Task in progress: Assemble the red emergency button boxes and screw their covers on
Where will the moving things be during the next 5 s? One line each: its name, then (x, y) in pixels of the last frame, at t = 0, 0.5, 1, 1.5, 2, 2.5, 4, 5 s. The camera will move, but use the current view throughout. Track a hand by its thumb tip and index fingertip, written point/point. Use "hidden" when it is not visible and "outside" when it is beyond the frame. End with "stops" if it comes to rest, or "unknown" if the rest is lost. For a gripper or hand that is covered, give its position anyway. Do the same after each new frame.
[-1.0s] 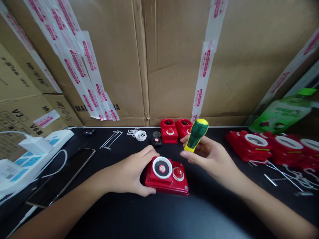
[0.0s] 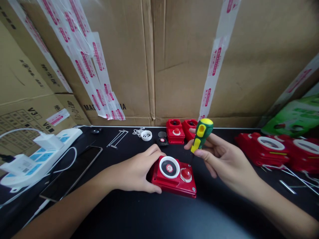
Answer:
green and yellow screwdriver: (199, 140) (206, 141) (204, 142) (198, 141) (203, 143) (200, 141) hidden (204, 145)
right hand: (193, 147)/(190, 139) (189, 150)/(190, 146) (189, 157)/(192, 144) (194, 148)/(186, 140) (189, 155)/(194, 147) (197, 151)/(193, 143) unknown

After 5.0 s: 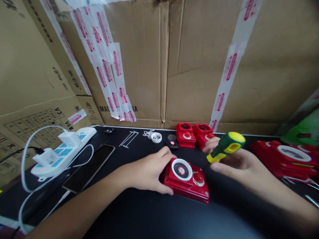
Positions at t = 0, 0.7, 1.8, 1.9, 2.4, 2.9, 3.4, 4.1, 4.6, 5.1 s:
green and yellow screwdriver: (220, 151) (213, 148) (227, 150) (222, 149) (224, 146) (221, 146) (220, 144) (220, 145) (221, 144) (222, 143)
left hand: (173, 198)/(182, 166) (174, 197)/(180, 154) (175, 198)/(181, 161) (175, 198)/(179, 163) (175, 198)/(176, 166) (175, 198)/(175, 166) (174, 198)/(175, 166) (175, 198)/(176, 166) (175, 199)/(177, 165) (175, 199)/(178, 164)
right hand: (206, 163)/(205, 154) (211, 161)/(203, 153) (207, 162)/(205, 151) (206, 162)/(205, 147) (210, 159)/(208, 150) (216, 158)/(209, 146) (213, 157)/(208, 145) (214, 154)/(211, 143) (206, 157)/(205, 149) (214, 151)/(205, 145)

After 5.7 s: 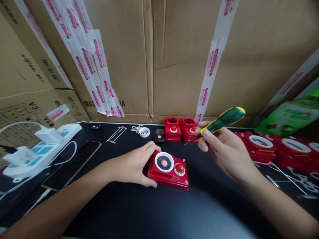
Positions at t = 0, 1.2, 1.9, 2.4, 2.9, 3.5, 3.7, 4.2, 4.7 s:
green and yellow screwdriver: (217, 124) (201, 152) (216, 167) (226, 147) (228, 140) stops
red button box with white ring: (168, 171) (170, 173) (172, 177) stops
small silver screw: (184, 160) (185, 161) (179, 176) (142, 116) hidden hidden hidden hidden hidden
left hand: (157, 188)/(163, 157) (158, 193)/(164, 158) (177, 178)/(177, 174) (139, 118)/(139, 117) (138, 129)/(142, 130) (138, 136)/(138, 125) (139, 138)/(139, 127) (140, 139)/(141, 127) (139, 135)/(141, 125)
right hand: (202, 131)/(199, 125) (185, 161)/(188, 162) (180, 179)/(181, 177) (192, 149)/(190, 149) (209, 131)/(201, 141) (205, 132)/(199, 140) (206, 131)/(202, 142) (205, 132)/(207, 148) (208, 131)/(200, 138)

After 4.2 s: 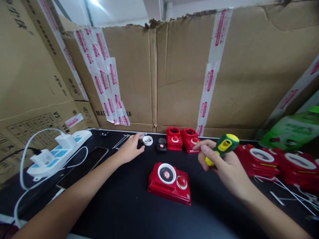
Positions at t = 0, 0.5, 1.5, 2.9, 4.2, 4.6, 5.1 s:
green and yellow screwdriver: (218, 152) (219, 152) (210, 148) (197, 155) (198, 153) (197, 155) (189, 153)
red button box with white ring: (169, 184) (169, 184) (165, 170) stops
left hand: (144, 147)/(144, 136) (142, 143)/(145, 134) (162, 183)/(169, 156) (162, 181)/(168, 156) stops
right hand: (200, 144)/(203, 159) (203, 143)/(197, 149) (201, 141)/(200, 147) (191, 148)/(189, 156) (193, 143)/(191, 154) (184, 157)/(187, 157) (182, 164)/(183, 153)

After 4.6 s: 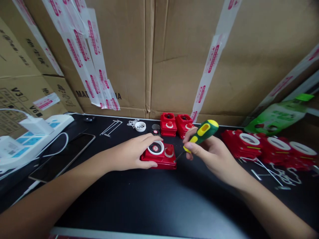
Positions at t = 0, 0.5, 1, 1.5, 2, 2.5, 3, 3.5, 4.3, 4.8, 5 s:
green and yellow screwdriver: (197, 139) (187, 137) (191, 141) (186, 137) (190, 136) (189, 139) (187, 138) (192, 138) (192, 135) (188, 135) (194, 138)
left hand: (157, 165)/(164, 142) (156, 165)/(164, 141) (157, 166)/(164, 142) (156, 166)/(163, 141) (157, 165)/(163, 142) (150, 168)/(158, 129) (150, 166)/(160, 133) (151, 163)/(157, 134) (151, 166)/(154, 142) (157, 164)/(154, 148) (158, 164)/(152, 149)
right hand: (183, 141)/(185, 141) (181, 148)/(181, 137) (177, 156)/(184, 147) (181, 149)/(177, 141) (179, 145)/(182, 143) (176, 150)/(179, 140) (175, 154)/(176, 142) (174, 151)/(179, 142) (178, 144)/(182, 138) (178, 148)/(184, 138) (183, 149)/(185, 134)

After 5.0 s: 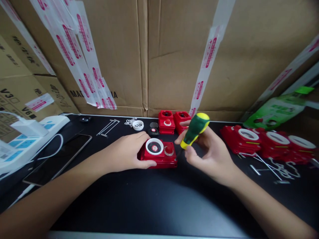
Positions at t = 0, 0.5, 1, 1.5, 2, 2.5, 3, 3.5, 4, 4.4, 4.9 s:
green and yellow screwdriver: (191, 135) (190, 133) (193, 135) (194, 134) (191, 133) (187, 132) (191, 131) (190, 131) (193, 131) (193, 130) (190, 128)
right hand: (180, 147)/(183, 132) (179, 141)/(181, 136) (180, 144)/(183, 124) (177, 146)/(178, 129) (182, 143)/(175, 135) (180, 146)/(180, 135) (178, 144)/(178, 134) (179, 144)/(179, 139) (179, 146)/(179, 129) (180, 144)/(181, 131) (179, 142)/(180, 134)

